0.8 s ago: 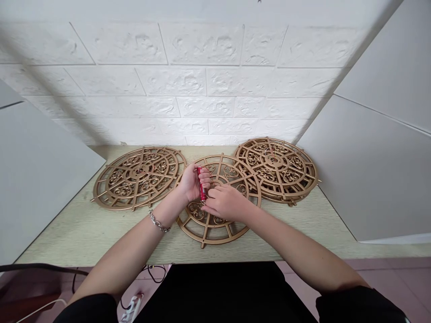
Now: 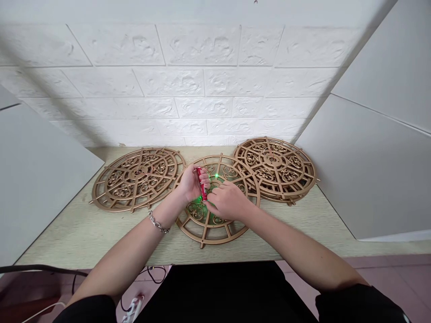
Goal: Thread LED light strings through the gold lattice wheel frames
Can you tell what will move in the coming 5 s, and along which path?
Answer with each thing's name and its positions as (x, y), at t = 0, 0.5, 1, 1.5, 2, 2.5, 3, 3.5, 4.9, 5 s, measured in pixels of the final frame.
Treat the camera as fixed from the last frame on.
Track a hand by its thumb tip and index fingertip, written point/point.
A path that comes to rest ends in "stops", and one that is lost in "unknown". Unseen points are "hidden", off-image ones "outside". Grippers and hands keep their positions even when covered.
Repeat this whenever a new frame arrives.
red battery stick: (201, 185) (203, 180) (206, 174) (200, 176) (201, 185) (206, 192) (203, 192) (204, 196) (200, 181) (200, 181)
left hand: (203, 168)/(199, 172) (198, 165)/(203, 168) (196, 164)/(205, 168) (196, 157)/(203, 166) (217, 172)/(216, 178) (222, 184)/(217, 193) (210, 167)/(212, 185) (216, 175)/(212, 190) (200, 168)/(200, 169) (200, 167)/(200, 169)
right hand: (205, 200)/(213, 202) (211, 194)/(218, 192) (219, 184)/(220, 182) (211, 192)/(214, 185) (218, 182)/(217, 183) (218, 174)/(217, 179) (218, 175)/(218, 180) (216, 180)/(216, 186) (208, 200)/(213, 202) (207, 200)/(213, 201)

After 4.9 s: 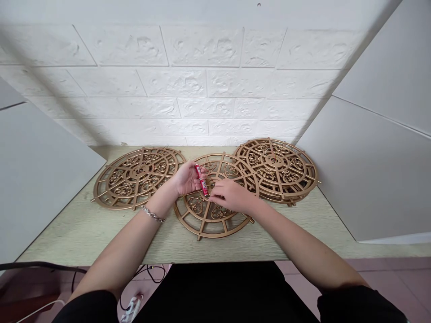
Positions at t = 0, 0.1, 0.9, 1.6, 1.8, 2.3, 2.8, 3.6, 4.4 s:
red battery stick: (201, 180) (201, 180) (203, 180) (203, 179) (203, 179) (203, 179) (203, 180) (203, 179) (178, 165)
left hand: (201, 167)/(201, 169) (201, 167)/(201, 169) (201, 167)/(201, 169) (202, 168)/(202, 169) (202, 168)/(203, 169) (202, 168)/(203, 169) (201, 168)/(202, 169) (201, 167)/(203, 169) (174, 146)/(181, 153)
right hand: (208, 199)/(213, 202) (208, 200)/(214, 201) (209, 197)/(215, 199) (210, 194)/(216, 198) (211, 193)/(216, 197) (212, 195)/(216, 198) (211, 193)/(216, 197) (211, 192)/(217, 194) (236, 176)/(235, 179)

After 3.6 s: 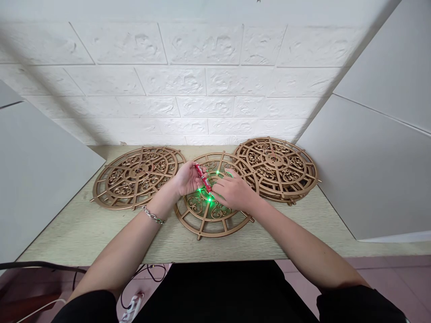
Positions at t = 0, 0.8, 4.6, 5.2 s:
red battery stick: (203, 179) (178, 164) (162, 184) (161, 181)
gold lattice wheel with green LEDs: (215, 192) (214, 191) (275, 160) (275, 160)
left hand: (200, 166)/(203, 168) (174, 146)/(180, 152) (167, 184)/(160, 193) (163, 180)/(161, 183)
right hand: (211, 192)/(217, 193) (236, 175)/(235, 178) (261, 113)/(240, 110) (161, 165)/(161, 163)

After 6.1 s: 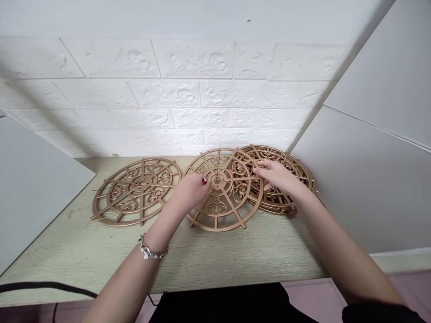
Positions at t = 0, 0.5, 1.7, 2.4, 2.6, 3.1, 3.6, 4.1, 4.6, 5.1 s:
red battery stick: (204, 181) (200, 179) (198, 193) (194, 186) (198, 186) (199, 188) (200, 189) (192, 185) (185, 182) (192, 185)
gold lattice wheel with warm white LEDs: (220, 186) (212, 192) stops
left hand: (211, 182)/(208, 192) (195, 161)/(201, 165) (206, 164)/(206, 179) (206, 167)/(201, 173) (195, 159)/(202, 178) (197, 160)/(204, 181) (205, 167)/(204, 183) (192, 167)/(192, 176) (181, 167)/(178, 171) (190, 170)/(188, 174)
right hand: (253, 171)/(250, 169) (217, 164)/(222, 172) (206, 172)/(205, 179) (211, 168)/(208, 170) (210, 167)/(207, 169) (204, 174)/(200, 174) (205, 176)/(201, 177) (231, 147)/(228, 155) (218, 167)/(230, 178) (225, 170)/(227, 180)

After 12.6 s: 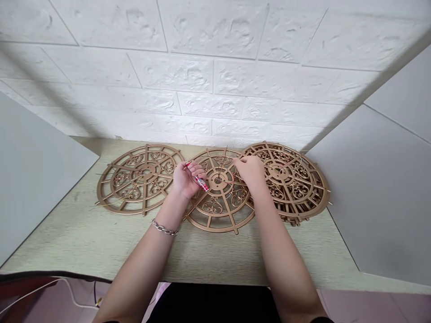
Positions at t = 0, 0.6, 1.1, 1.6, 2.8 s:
red battery stick: (197, 178) (192, 176) (196, 178) (201, 180) (207, 174)
left hand: (192, 163)/(187, 169) (187, 163)/(183, 168) (192, 164)/(186, 169) (197, 166)/(191, 171) (199, 159)/(206, 168)
right hand: (237, 160)/(240, 171) (243, 154)/(243, 154) (211, 195)/(211, 197) (212, 195)/(214, 198) (223, 187)/(221, 193)

